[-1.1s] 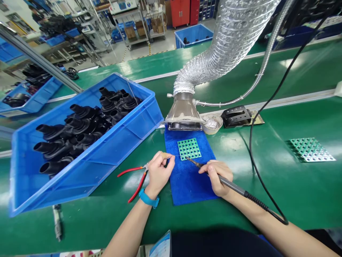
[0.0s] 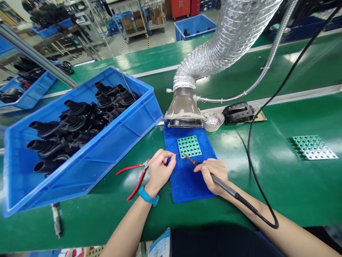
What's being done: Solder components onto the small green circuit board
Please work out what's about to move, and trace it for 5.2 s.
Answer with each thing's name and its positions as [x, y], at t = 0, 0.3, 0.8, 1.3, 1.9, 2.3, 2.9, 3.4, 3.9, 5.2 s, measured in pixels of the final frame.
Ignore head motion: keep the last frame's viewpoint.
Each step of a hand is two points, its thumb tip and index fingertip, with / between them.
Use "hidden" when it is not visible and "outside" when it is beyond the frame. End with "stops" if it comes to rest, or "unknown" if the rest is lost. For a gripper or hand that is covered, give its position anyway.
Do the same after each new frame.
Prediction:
grey soldering iron: [219, 182] [219, 182] [219, 183] [219, 184] [223, 185] [236, 181] [226, 149] [213, 164] [205, 161] [203, 160]
thin solder wire: [174, 155] [175, 155] [180, 156] [177, 154] [176, 153] [166, 153] [170, 151] [165, 139] [165, 140] [172, 143]
left hand: [173, 154]/[173, 159] [174, 155]/[175, 159] [181, 157]/[182, 161] [177, 155]/[179, 157] [174, 155]/[178, 155] [167, 151]/[166, 155] [169, 153]/[164, 161] [161, 139]/[162, 144] [163, 140]/[163, 145] [171, 144]/[172, 147]
right hand: [203, 165]/[195, 173] [203, 166]/[196, 173] [202, 167]/[195, 173] [204, 168]/[197, 175] [206, 168]/[199, 174] [220, 160]/[208, 164] [219, 136]/[212, 133] [201, 151]/[189, 153] [193, 148]/[184, 151] [191, 148]/[185, 153]

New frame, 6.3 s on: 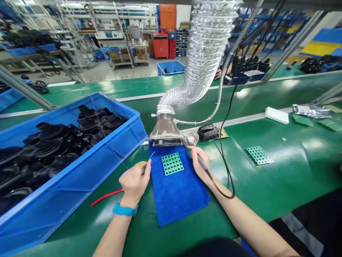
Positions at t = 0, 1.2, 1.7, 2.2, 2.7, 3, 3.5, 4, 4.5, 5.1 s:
grey soldering iron: [200, 159] [187, 179] [187, 178] [194, 178] [190, 181] [189, 181] [189, 183] [196, 180] [207, 159] [192, 183]
thin solder wire: [150, 158] [155, 164] [159, 165] [155, 163] [157, 166] [159, 167] [158, 166] [149, 160] [157, 163] [156, 162]
left hand: [149, 162]/[147, 166] [153, 165]/[154, 167] [158, 165]/[159, 167] [154, 163]/[156, 166] [155, 167]/[156, 169] [158, 167]/[158, 170] [157, 166]/[157, 169] [148, 162]/[142, 170] [157, 163]/[152, 167] [155, 162]/[152, 165]
right hand: [196, 149]/[189, 147] [175, 169]/[169, 173] [177, 168]/[170, 173] [184, 167]/[175, 173] [179, 171]/[171, 177] [177, 171]/[170, 177] [179, 173]/[171, 180] [185, 168]/[176, 173] [202, 149]/[196, 150] [179, 172]/[174, 174]

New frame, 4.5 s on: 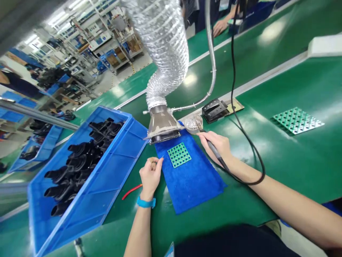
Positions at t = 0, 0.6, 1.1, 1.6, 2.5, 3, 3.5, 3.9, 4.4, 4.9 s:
grey soldering iron: [211, 146] [197, 175] [196, 175] [197, 174] [199, 179] stops
thin solder wire: [162, 158] [162, 157] [163, 158] [163, 158] [164, 163] [165, 162] [165, 163] [166, 164] stops
left hand: [161, 159]/[158, 163] [160, 158]/[159, 161] [162, 159]/[160, 161] [162, 159]/[161, 161] [163, 165]/[164, 166] [164, 164]/[165, 165] [164, 165]/[165, 166] [166, 165]/[167, 167] [166, 166]/[168, 167] [169, 166]/[172, 166]
right hand: [203, 136]/[198, 138] [181, 166]/[177, 168] [180, 167]/[178, 169] [180, 166]/[178, 169] [186, 169]/[181, 172] [180, 168]/[177, 171] [184, 168]/[179, 171] [182, 168]/[179, 171] [185, 167]/[180, 172] [183, 169]/[179, 172]

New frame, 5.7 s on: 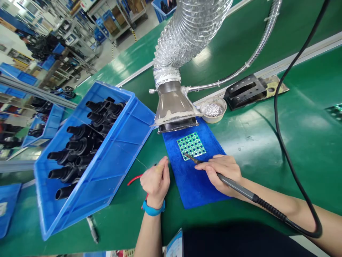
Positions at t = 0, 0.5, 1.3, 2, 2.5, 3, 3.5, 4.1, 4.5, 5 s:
grey soldering iron: [224, 180] [220, 179] [221, 177] [237, 168] [256, 145] [229, 190] [219, 189] [220, 191] [225, 195] [219, 189]
thin solder wire: [167, 158] [174, 156] [177, 157] [169, 154] [162, 157] [176, 160] [178, 160] stops
left hand: [165, 162]/[167, 158] [171, 157]/[174, 164] [177, 158]/[178, 165] [168, 157]/[170, 159] [161, 160]/[163, 159] [174, 161]/[177, 165] [177, 161]/[179, 165] [182, 164]/[185, 162] [174, 162]/[179, 161] [176, 160]/[179, 161]
right hand: [205, 165]/[197, 169] [199, 165]/[193, 168] [200, 164]/[193, 169] [217, 153]/[203, 159] [243, 124]/[227, 121] [209, 177]/[199, 178] [199, 176]/[193, 176] [199, 177]/[194, 177] [203, 180]/[196, 178] [199, 176]/[194, 176]

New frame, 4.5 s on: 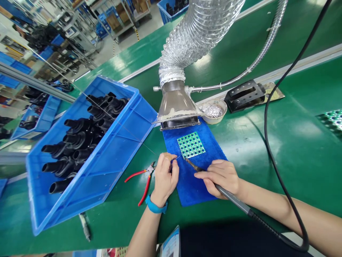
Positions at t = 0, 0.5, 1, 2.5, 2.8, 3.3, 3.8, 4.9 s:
grey soldering iron: [223, 191] [217, 187] [218, 186] [250, 139] [259, 180] [237, 177] [239, 178] [247, 179]
thin solder wire: [177, 158] [179, 157] [179, 157] [168, 157] [184, 155] [182, 156] [184, 157] [190, 157]
left hand: [174, 160]/[179, 159] [176, 158]/[179, 159] [177, 158]/[179, 160] [169, 160]/[163, 163] [186, 156]/[186, 164] [181, 155]/[179, 166] [183, 156]/[183, 162] [189, 158]/[191, 159]
right hand: [203, 177]/[196, 176] [198, 174]/[194, 173] [199, 174]/[194, 173] [243, 121]/[229, 122] [236, 162]/[221, 169] [217, 163]/[207, 168] [219, 164]/[207, 169] [225, 162]/[215, 172]

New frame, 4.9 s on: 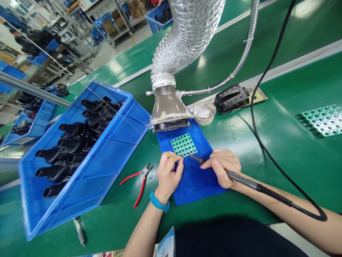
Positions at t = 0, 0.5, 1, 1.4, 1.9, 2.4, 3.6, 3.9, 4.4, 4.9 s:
grey soldering iron: [231, 175] [228, 173] [231, 168] [229, 164] [231, 159] [215, 155] [217, 164] [213, 161] [210, 153] [205, 156]
thin solder wire: [182, 158] [183, 156] [162, 150] [158, 150] [156, 144] hidden hidden hidden [158, 145] [162, 143]
left hand: [181, 158]/[183, 159] [182, 158]/[184, 158] [160, 151]/[162, 152] [158, 150]/[157, 152] [172, 155]/[165, 143] [180, 158]/[172, 140] [163, 148]/[158, 137] [161, 143]/[161, 138] [158, 146]/[159, 150] [160, 145]/[161, 147]
right hand: [212, 161]/[203, 170] [210, 160]/[199, 168] [216, 154]/[203, 159] [215, 150]/[203, 153] [218, 144]/[204, 148] [205, 145]/[199, 136] [203, 157]/[195, 149] [199, 154]/[189, 149] [197, 148]/[189, 143] [190, 149]/[183, 143]

